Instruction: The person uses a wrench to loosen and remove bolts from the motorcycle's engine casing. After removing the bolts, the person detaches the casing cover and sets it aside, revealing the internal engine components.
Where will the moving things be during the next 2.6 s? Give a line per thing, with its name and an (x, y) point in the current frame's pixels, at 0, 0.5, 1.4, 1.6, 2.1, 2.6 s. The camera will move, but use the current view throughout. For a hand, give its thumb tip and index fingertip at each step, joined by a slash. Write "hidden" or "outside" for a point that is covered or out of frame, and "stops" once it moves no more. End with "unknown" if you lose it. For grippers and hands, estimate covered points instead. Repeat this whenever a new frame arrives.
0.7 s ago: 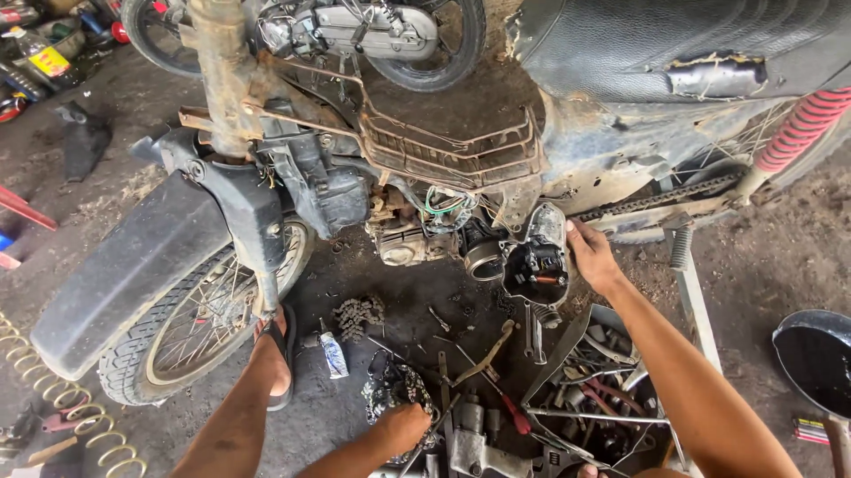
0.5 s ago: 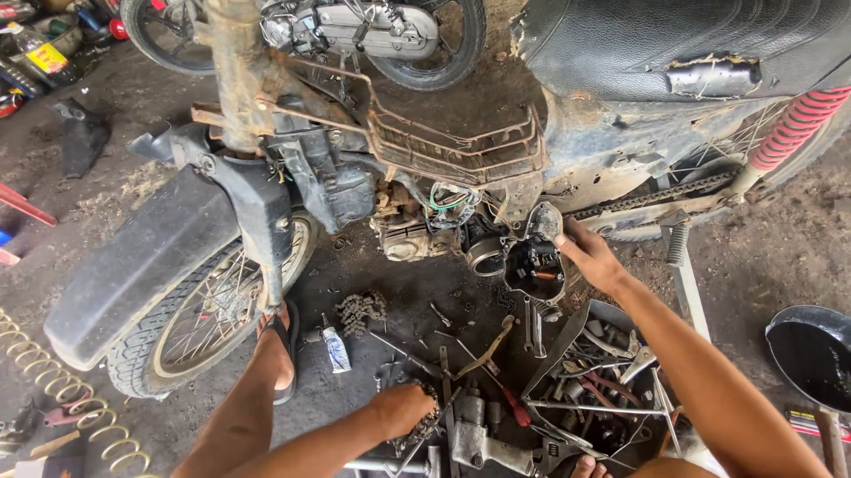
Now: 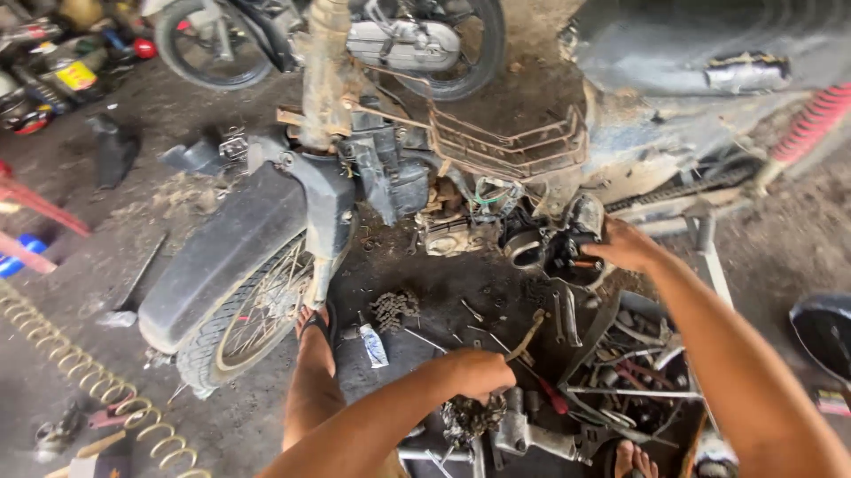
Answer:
metal engine casing cover with black interior: (578, 247) (571, 233) stops
dark patterned rag: (471, 414) (500, 402) (518, 376) (517, 377) (532, 355) (532, 355)
left hand: (485, 402)/(495, 393) (489, 389)/(489, 385) (493, 361)/(497, 358) (492, 367)/(498, 357) (579, 284)/(574, 253) (587, 279)/(576, 244)
right hand: (581, 252)/(595, 215) (584, 239)/(610, 219) (604, 228)/(587, 220) (613, 226)/(585, 219) (604, 226)/(583, 216) (604, 226)/(582, 217)

